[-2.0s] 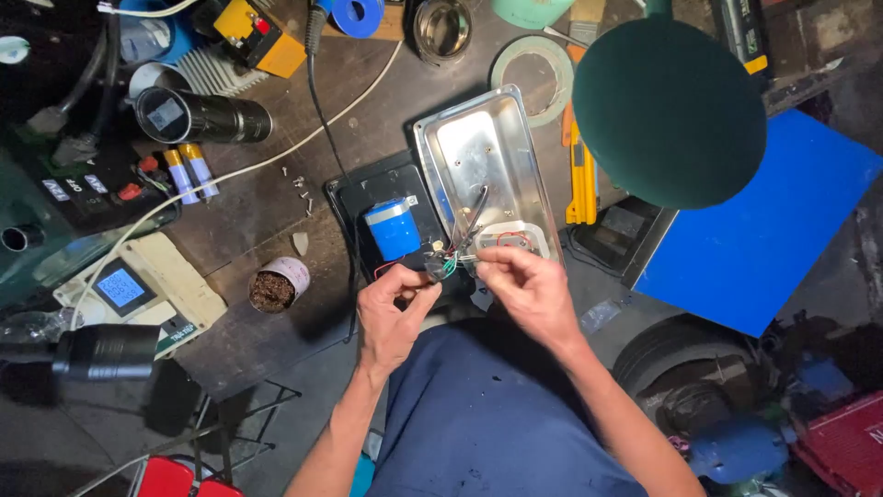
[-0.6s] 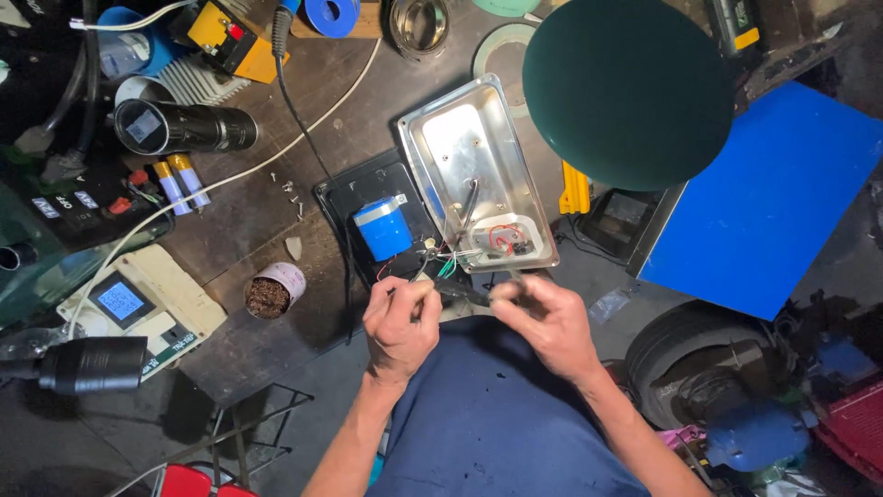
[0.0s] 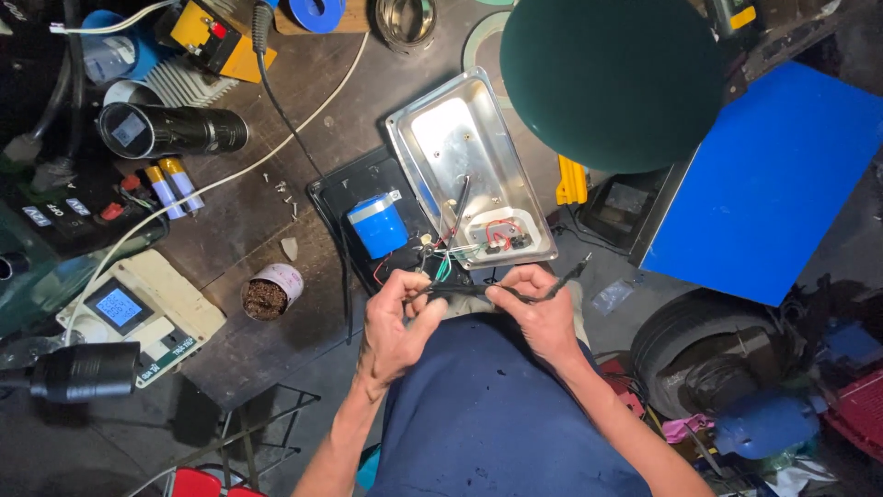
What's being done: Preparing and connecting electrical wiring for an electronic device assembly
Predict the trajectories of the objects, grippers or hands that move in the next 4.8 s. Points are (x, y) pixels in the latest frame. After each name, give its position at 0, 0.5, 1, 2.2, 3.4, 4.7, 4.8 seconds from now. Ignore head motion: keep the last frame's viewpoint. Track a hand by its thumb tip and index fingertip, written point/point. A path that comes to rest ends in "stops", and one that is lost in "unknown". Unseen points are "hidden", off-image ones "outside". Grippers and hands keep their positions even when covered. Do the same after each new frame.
bundle of green, white and black wires: (437, 271) (425, 270) (417, 270) (426, 263) (433, 263) stops
strip of black tape: (524, 294) (488, 281) hidden (416, 282) (453, 270) (434, 286) (433, 286)
left hand: (443, 302)/(430, 297) (415, 277)/(419, 287) (417, 273)/(418, 284) (405, 281)/(409, 288) (420, 282)/(420, 276) (423, 283)/(423, 288) (423, 286)/(421, 293)
right hand: (489, 291)/(502, 285) (481, 319)/(482, 317) (428, 248)/(455, 262) (431, 289)/(426, 286) (460, 274)/(452, 251) (438, 282)/(442, 294) (435, 284)/(442, 294)

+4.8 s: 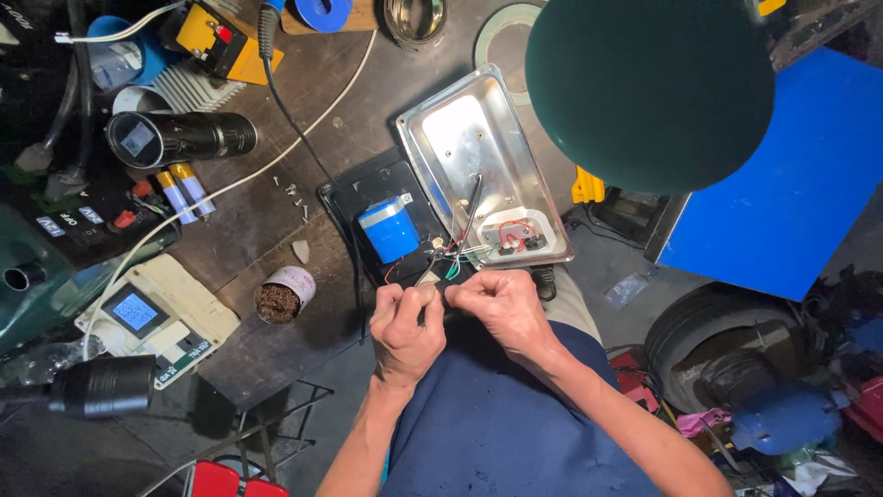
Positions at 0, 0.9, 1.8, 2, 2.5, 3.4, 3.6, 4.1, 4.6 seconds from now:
strip of black tape: (444, 293) hidden (456, 253) (449, 255) (435, 259) (464, 259) (460, 256) (453, 249) (446, 242)
left hand: (434, 293)/(432, 300) (432, 295)/(437, 291) (443, 288)/(447, 280) (446, 283)/(448, 279) (425, 279)/(432, 279) (430, 293)/(455, 287) (429, 291)/(454, 286) (424, 289)/(428, 270) (431, 282)/(423, 263)
right hand: (446, 291)/(454, 300) (435, 284)/(435, 283) (460, 262)/(470, 252) (458, 247)/(460, 260) (443, 248)/(454, 269) (461, 274)/(466, 281) (469, 278)/(474, 284) (458, 277)/(465, 289) (439, 261)/(458, 240)

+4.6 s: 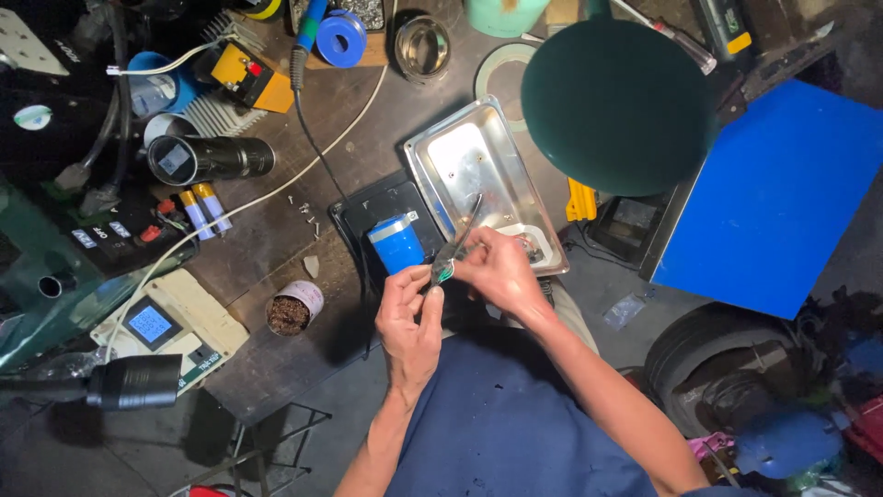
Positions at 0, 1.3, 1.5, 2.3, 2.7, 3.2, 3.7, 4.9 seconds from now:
strip of black tape: (450, 253) (520, 329) (508, 297) hidden hidden hidden hidden (434, 260)
left hand: (436, 289)/(429, 271) (433, 290)/(438, 281) (437, 295)/(440, 285) (445, 283)/(445, 281) (438, 285)/(440, 285) (435, 291)/(444, 293) (444, 286)/(447, 285) (424, 276)/(429, 292)
right hand: (444, 270)/(461, 251) (543, 348)/(528, 327) (513, 323)/(518, 317) (454, 284)/(457, 296) (457, 290)/(467, 305) (449, 281)/(452, 288) (444, 269)/(455, 268) (433, 272)/(449, 282)

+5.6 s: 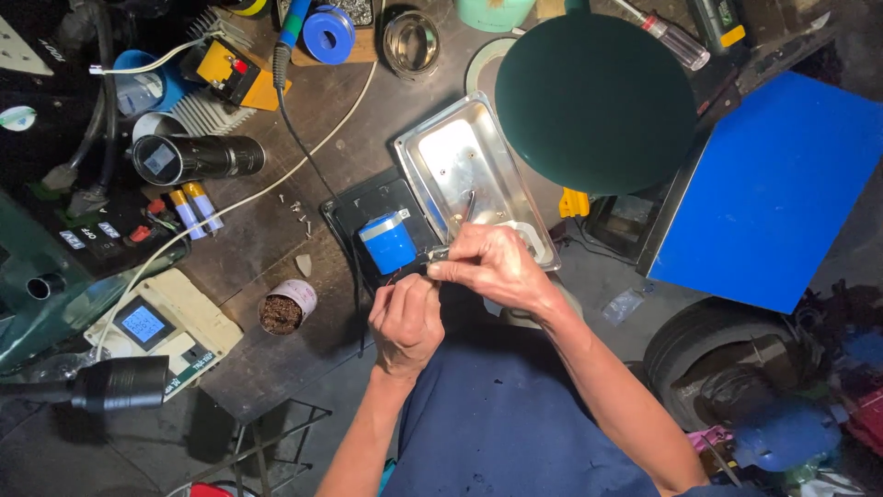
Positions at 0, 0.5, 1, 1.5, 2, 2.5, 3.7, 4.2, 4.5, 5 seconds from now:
bundle of green, white and black wires: (422, 268) (432, 268) (441, 268) (434, 266) (438, 266) (430, 270) (438, 267) (415, 280) (419, 276) (425, 274)
strip of black tape: (435, 255) (423, 245) (463, 284) (495, 318) (510, 287) hidden (450, 252) (497, 289) (428, 265) (425, 244)
left hand: (433, 281)/(434, 280) (430, 280)/(432, 279) (439, 285)/(443, 292) (419, 276)/(415, 285) (422, 279)/(432, 279) (420, 278)/(424, 265) (430, 283)/(422, 275) (423, 280)/(422, 272) (424, 282)/(414, 270) (438, 285)/(435, 266)
right hand: (430, 270)/(437, 270) (417, 254)/(441, 262) (459, 300)/(465, 301) (490, 330)/(495, 333) (523, 296)/(520, 294) (432, 276)/(429, 274) (461, 255)/(457, 251) (426, 261)/(437, 274) (435, 264)/(429, 257) (429, 248)/(446, 270)

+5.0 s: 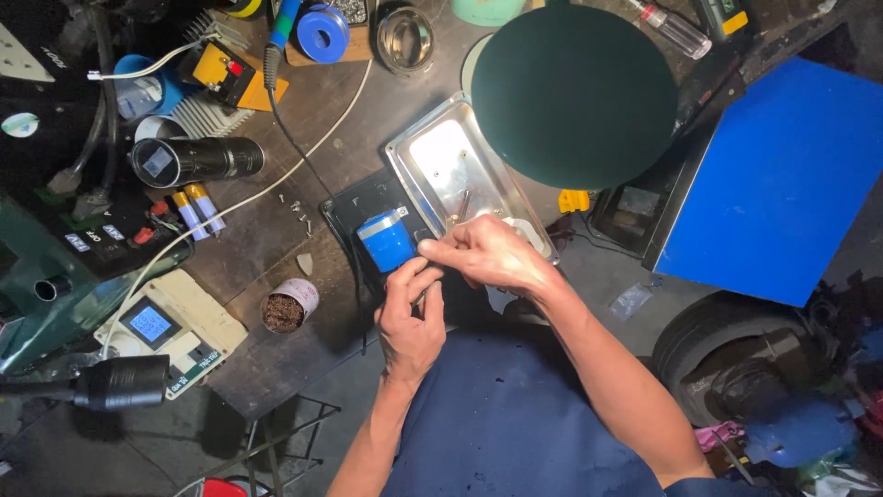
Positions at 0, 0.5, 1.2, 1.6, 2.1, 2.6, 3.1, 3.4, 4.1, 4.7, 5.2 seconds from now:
bundle of green, white and black wires: (422, 271) (428, 268) (437, 264) (437, 267) (431, 267) (443, 270) (441, 280) (433, 275) (426, 280) (431, 274) (434, 269)
strip of black tape: (421, 242) (468, 268) (462, 283) (467, 290) (461, 289) (456, 266) hidden hidden hidden hidden (431, 265)
left hand: (434, 283)/(430, 263) (424, 278)/(425, 272) (432, 279)/(442, 275) (432, 283)/(435, 269) (421, 279)/(424, 279) (436, 285)/(440, 286) (444, 289)/(440, 288) (435, 287)/(431, 289) (423, 282)/(432, 291) (434, 280)/(437, 290) (431, 279)/(434, 283)
right hand: (424, 246)/(443, 267) (480, 287)/(487, 292) (455, 307)/(473, 289) (466, 322)/(477, 305) (477, 299)/(481, 314) (459, 274)/(478, 293) (442, 266)/(457, 279) (466, 260)/(470, 271) (408, 263)/(448, 250) (402, 254)/(446, 256) (425, 258)/(440, 267)

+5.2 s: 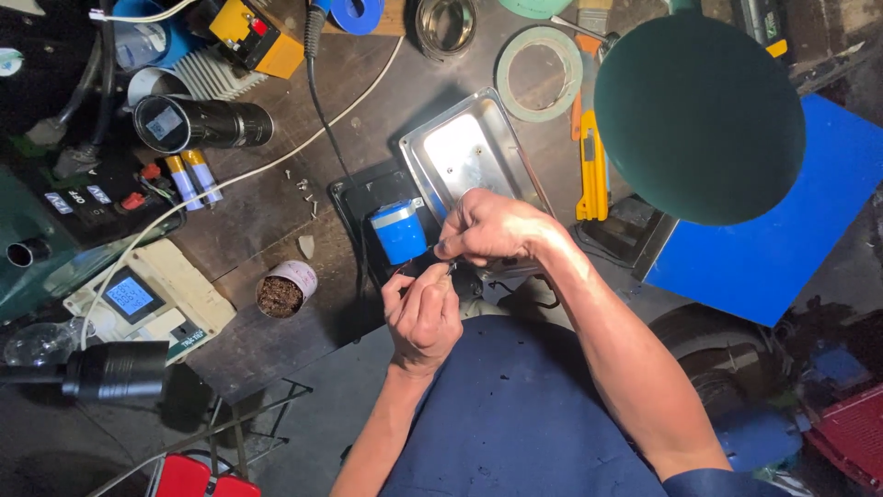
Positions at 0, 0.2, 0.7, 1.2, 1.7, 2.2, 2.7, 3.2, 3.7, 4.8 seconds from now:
bundle of green, white and black wires: (451, 266) (450, 265) (448, 261) (452, 264) (446, 265) (453, 251) (442, 252) (444, 244) (448, 266) (450, 255)
strip of black tape: (448, 262) (428, 255) (469, 251) (472, 277) (482, 320) (470, 245) hidden hidden hidden (461, 317)
left hand: (447, 276)/(449, 281) (439, 273)/(442, 272) (449, 271)/(449, 275) (446, 275)/(446, 277) (447, 273)/(446, 266) (441, 259)/(445, 258) (440, 255)/(440, 250) (436, 244)/(437, 238) (432, 250)/(441, 263) (432, 261)/(441, 264)
right hand: (443, 255)/(458, 265) (447, 257)/(448, 267) (475, 267)/(471, 266) (480, 281)/(475, 282) (481, 291)/(473, 293) (483, 267)/(469, 260) (452, 246)/(454, 247) (451, 246)/(461, 251) (442, 245)/(459, 263) (470, 287)/(467, 293)

